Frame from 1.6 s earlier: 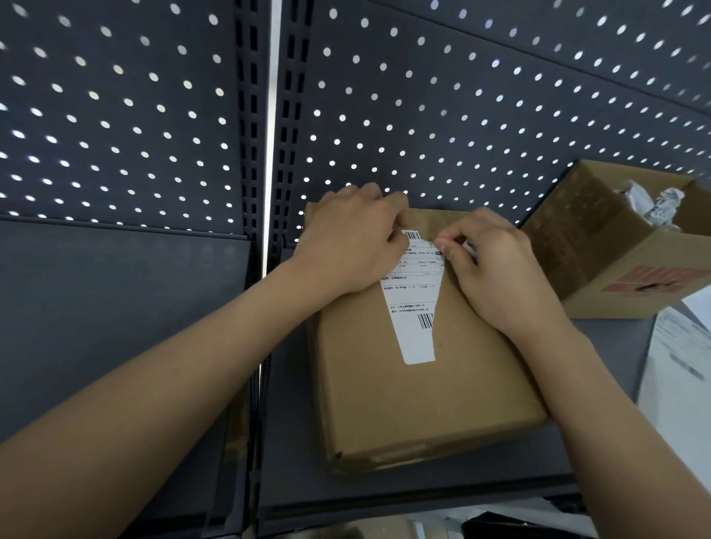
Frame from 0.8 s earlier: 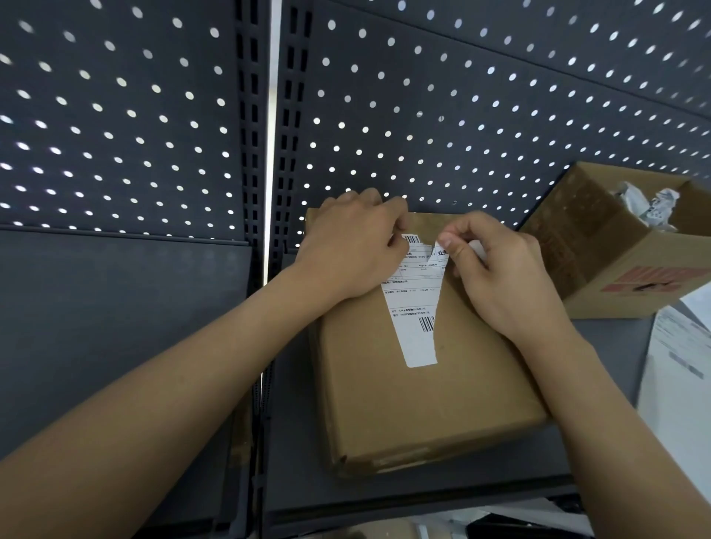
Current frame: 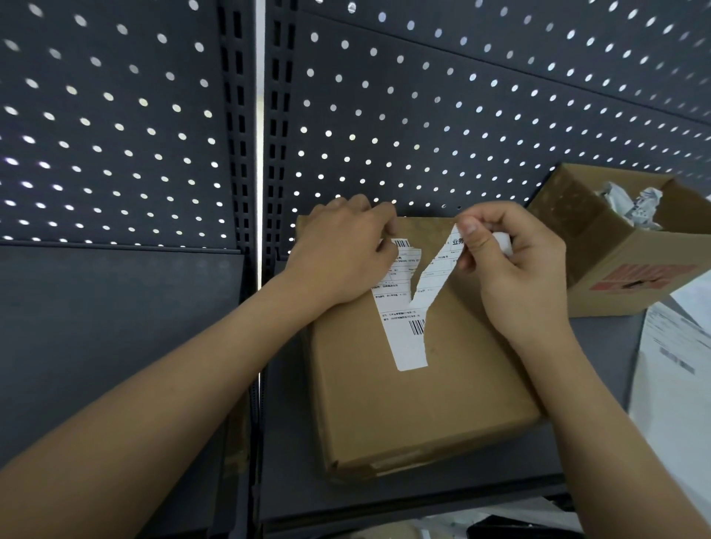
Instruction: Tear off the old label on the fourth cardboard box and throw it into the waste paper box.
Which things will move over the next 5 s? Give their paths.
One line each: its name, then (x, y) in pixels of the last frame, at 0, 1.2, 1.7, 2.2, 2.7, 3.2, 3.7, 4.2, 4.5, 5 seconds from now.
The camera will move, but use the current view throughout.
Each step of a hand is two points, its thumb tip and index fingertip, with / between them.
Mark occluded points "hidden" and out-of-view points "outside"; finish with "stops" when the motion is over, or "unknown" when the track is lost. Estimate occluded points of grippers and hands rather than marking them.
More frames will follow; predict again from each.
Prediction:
old white shipping label: (416, 296) (401, 305) (402, 311) (403, 315) (407, 322) (404, 325) (424, 349) (455, 329) (481, 233) (489, 205)
right hand: (464, 217)/(458, 227) (410, 300)/(414, 314) (397, 326)/(406, 341) (393, 347)/(406, 362) (405, 369)/(416, 386) (414, 366)/(419, 391) (379, 352)/(401, 380) (430, 306)/(430, 339) (444, 244)/(453, 237) (459, 184)/(475, 224)

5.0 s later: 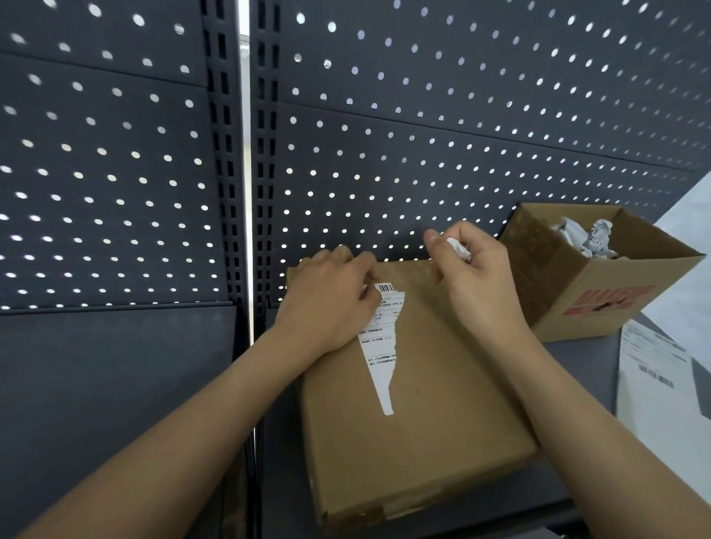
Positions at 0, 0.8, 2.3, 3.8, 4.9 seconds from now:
old white shipping label: (458, 249) (459, 256) (450, 282) (384, 336) (380, 333)
left hand: (373, 284)/(373, 275) (372, 283)/(373, 274) (373, 282)/(371, 273) (372, 283)/(372, 272) (339, 281)/(360, 283)
right hand: (429, 232)/(447, 266) (443, 255)/(440, 262) (406, 277)/(432, 291) (410, 288)/(401, 289) (396, 272)/(390, 284)

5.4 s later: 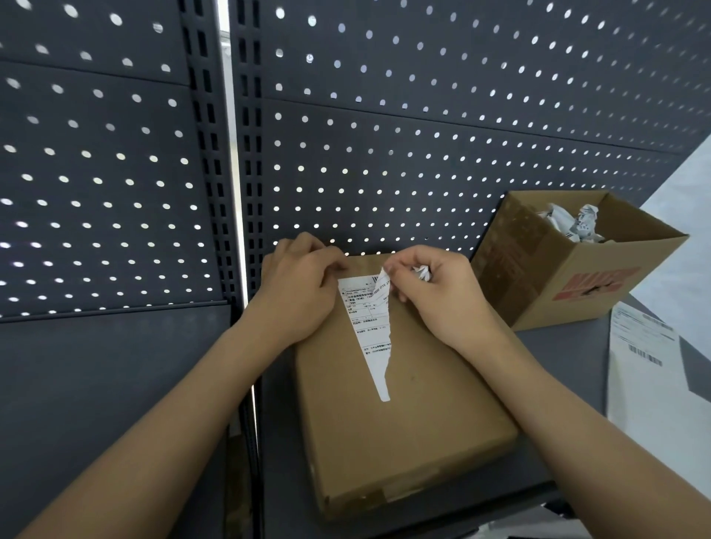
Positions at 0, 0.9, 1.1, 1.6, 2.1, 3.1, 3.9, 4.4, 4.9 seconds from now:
old white shipping label: (371, 322) (374, 317) (379, 313) (377, 315) (413, 316) (425, 279) (450, 251) (457, 253) (434, 270)
left hand: (328, 267)/(347, 263) (338, 277)/(345, 258) (331, 288)/(342, 256) (322, 309)/(332, 266) stops
right hand: (390, 263)/(384, 275) (406, 247)/(398, 254) (412, 244)/(404, 253) (414, 242)/(404, 254) (419, 238)/(410, 254) (388, 292)/(390, 236) (456, 242)/(437, 205) (417, 236)/(440, 259) (411, 254)/(396, 246)

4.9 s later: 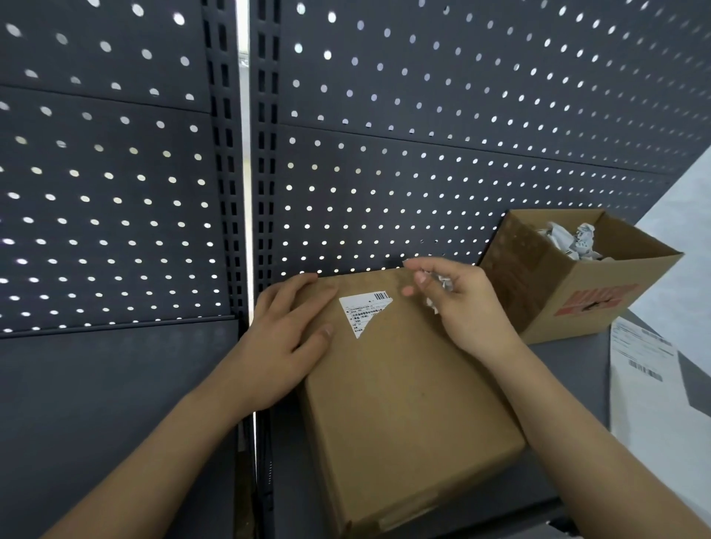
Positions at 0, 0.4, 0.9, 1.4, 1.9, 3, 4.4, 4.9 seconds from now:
old white shipping label: (440, 287) (423, 284) (406, 290) (366, 310) (367, 309) (366, 310) (363, 310) (368, 303)
right hand: (417, 271)/(403, 263) (385, 285)/(406, 295) (390, 289)/(384, 291) (394, 293)/(386, 296) (390, 289)/(384, 282) (387, 285)/(385, 292) (385, 288)/(384, 294) (378, 280)/(377, 288)

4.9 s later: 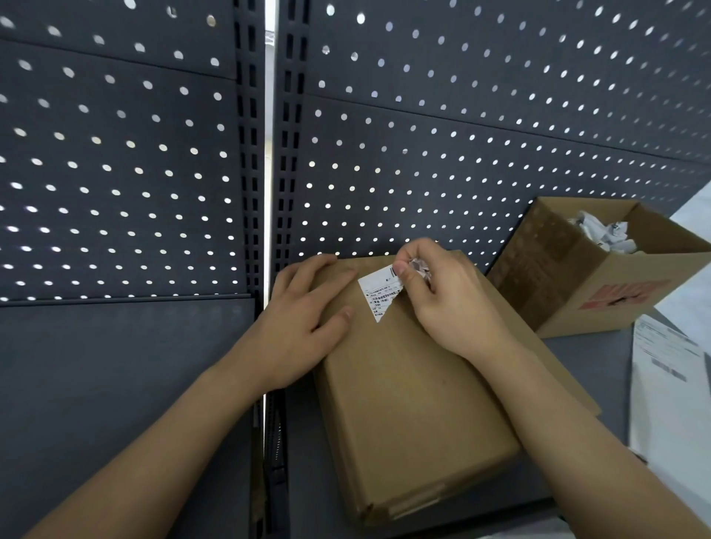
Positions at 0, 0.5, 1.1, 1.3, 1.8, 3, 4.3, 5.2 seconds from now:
old white shipping label: (389, 287) (415, 253) (442, 249) (463, 248) (575, 262) hidden (640, 237) (632, 228)
left hand: (348, 310)/(358, 265) (348, 311)/(359, 266) (349, 310)/(359, 266) (350, 311)/(358, 269) (452, 285)/(453, 266) (570, 288)/(573, 293) (574, 304)/(575, 308) (577, 308)/(578, 311)
right hand: (399, 264)/(398, 272) (411, 254)/(430, 263) (428, 246)/(441, 250) (442, 249)/(459, 247) (541, 256)/(541, 279) outside/(695, 204) (617, 220)/(614, 226) (618, 227)/(615, 218)

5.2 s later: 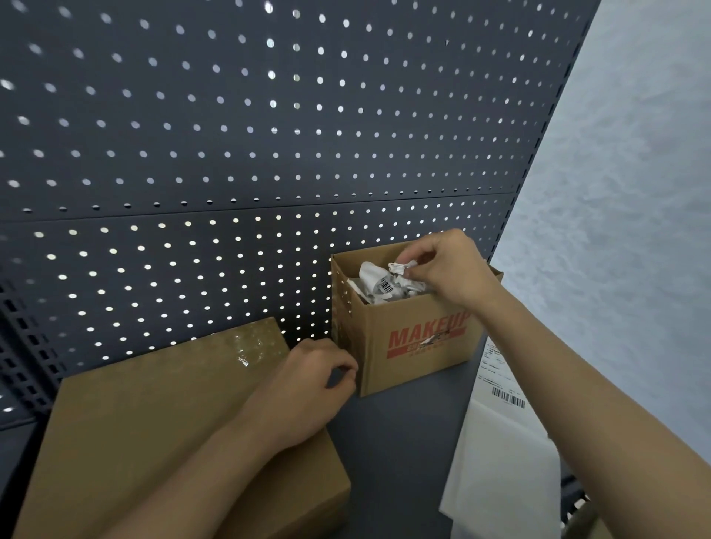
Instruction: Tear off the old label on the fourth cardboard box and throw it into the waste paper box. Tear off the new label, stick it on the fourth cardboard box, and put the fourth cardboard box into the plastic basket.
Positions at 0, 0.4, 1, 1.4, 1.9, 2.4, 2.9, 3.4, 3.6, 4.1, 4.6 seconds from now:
old white shipping label: (405, 273) (402, 270) (406, 273) (418, 269) (407, 266) (417, 238) (407, 252) (424, 275) stops
left hand: (355, 367)/(364, 369) (355, 368)/(366, 369) (355, 368)/(366, 371) (353, 371)/(362, 373) (358, 375)/(368, 368) (359, 377)/(369, 369) (360, 377)/(368, 372) (359, 372)/(369, 370) (367, 371)/(377, 368) (479, 436)/(467, 444) (494, 438)/(475, 423)
right hand: (406, 271)/(398, 264) (406, 254)/(398, 257) (404, 268)/(406, 267) (401, 259)/(405, 256) (402, 249)/(407, 279) (400, 268)/(404, 268) (417, 263)/(415, 261) (441, 251)/(434, 246) (487, 273)/(479, 277) (534, 411)/(525, 410) (580, 461)/(556, 461)

